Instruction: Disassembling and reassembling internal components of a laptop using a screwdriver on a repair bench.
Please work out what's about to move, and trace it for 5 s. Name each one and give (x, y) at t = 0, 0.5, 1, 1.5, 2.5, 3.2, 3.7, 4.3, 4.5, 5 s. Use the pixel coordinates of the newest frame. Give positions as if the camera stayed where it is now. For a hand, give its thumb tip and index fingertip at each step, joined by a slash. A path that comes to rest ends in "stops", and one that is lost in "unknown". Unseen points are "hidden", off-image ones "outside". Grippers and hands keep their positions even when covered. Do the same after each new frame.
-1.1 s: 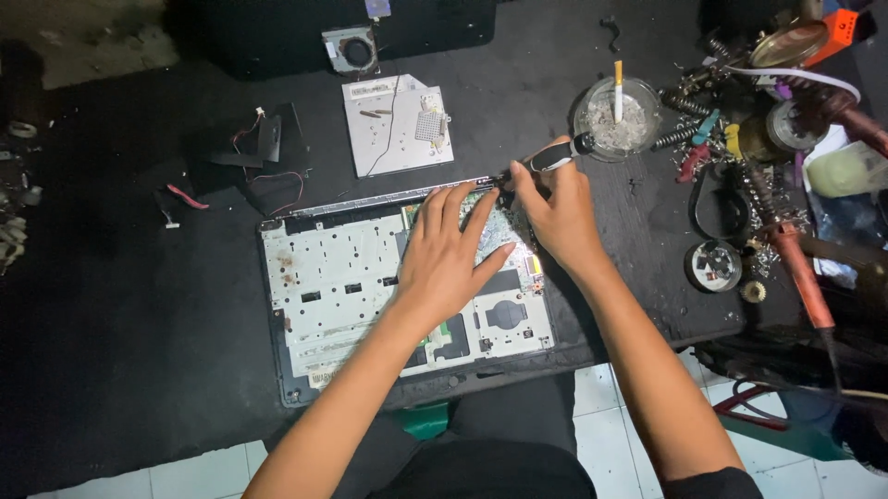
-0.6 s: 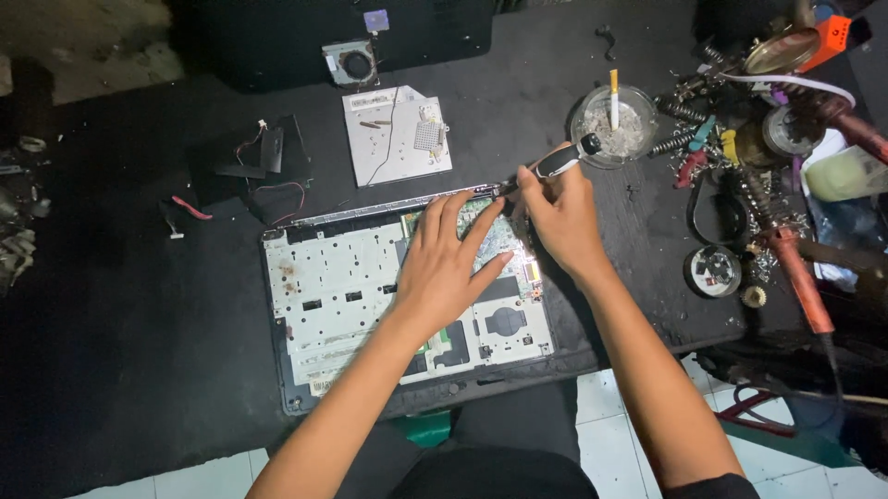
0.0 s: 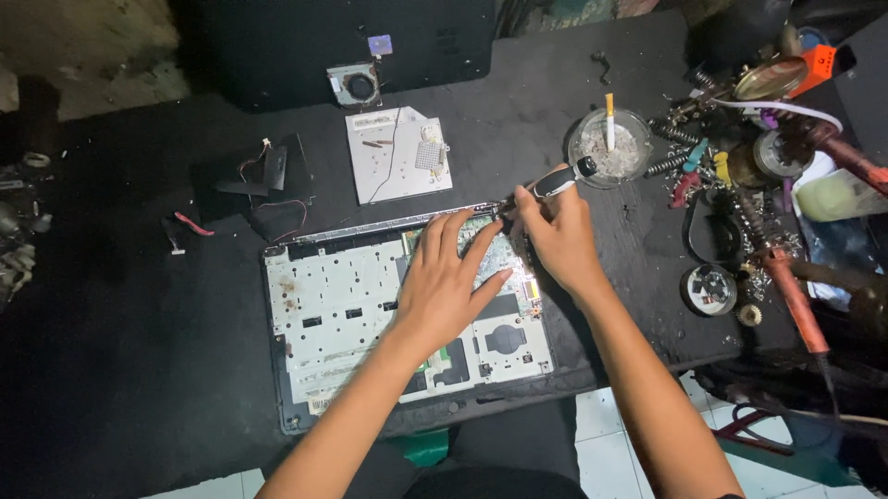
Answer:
black and white screwdriver: (549, 184) (548, 185) (554, 183) (547, 185) (573, 180) (640, 209) (576, 466) (597, 450) (606, 415) (553, 448)
left hand: (503, 272)/(493, 226) (503, 273)/(493, 226) (503, 272)/(495, 227) (503, 272)/(494, 226) (503, 272)/(489, 225) (500, 269)/(493, 222) (445, 228)/(457, 215) (403, 368)/(388, 313) (399, 370)/(388, 318) (30, 390)/(14, 376)
right hand: (520, 192)/(531, 195) (523, 194)/(533, 196) (523, 189)/(533, 193) (518, 194)/(527, 193) (541, 177)/(543, 182) (618, 197)/(617, 183) (557, 450)/(561, 441) (581, 437)/(583, 426) (581, 404)/(585, 385) (539, 442)/(532, 431)

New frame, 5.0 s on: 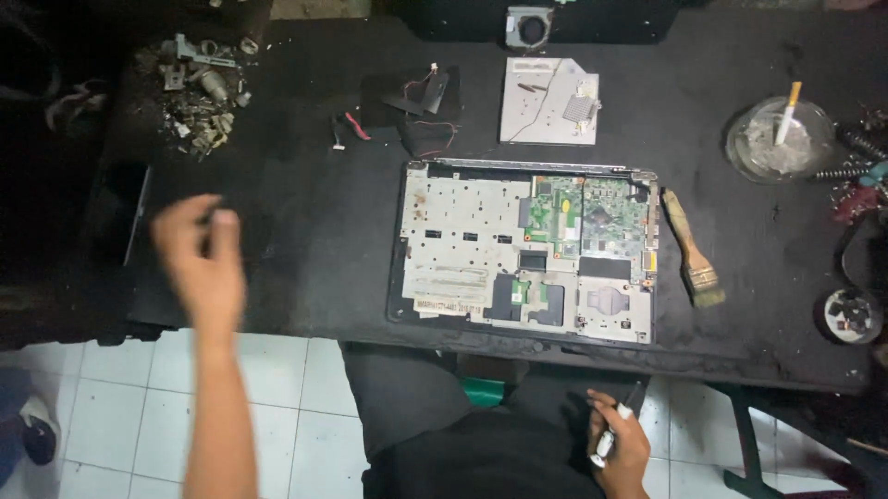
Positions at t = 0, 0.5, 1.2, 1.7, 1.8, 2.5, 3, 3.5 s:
black and white screwdriver: (615, 426) (600, 409) stops
black smartphone: (119, 213) (124, 202) (59, 153) (34, 130) (33, 124) (42, 109) (21, 106) (22, 114)
left hand: (231, 216)/(224, 201) (143, 209)/(101, 199) (101, 168)/(25, 157) (88, 155)/outside (89, 150)/outside (93, 128)/outside (81, 120)/outside (79, 123)/outside
right hand: (602, 417)/(597, 404) (584, 397)/(587, 379) (583, 394)/(588, 380) stops

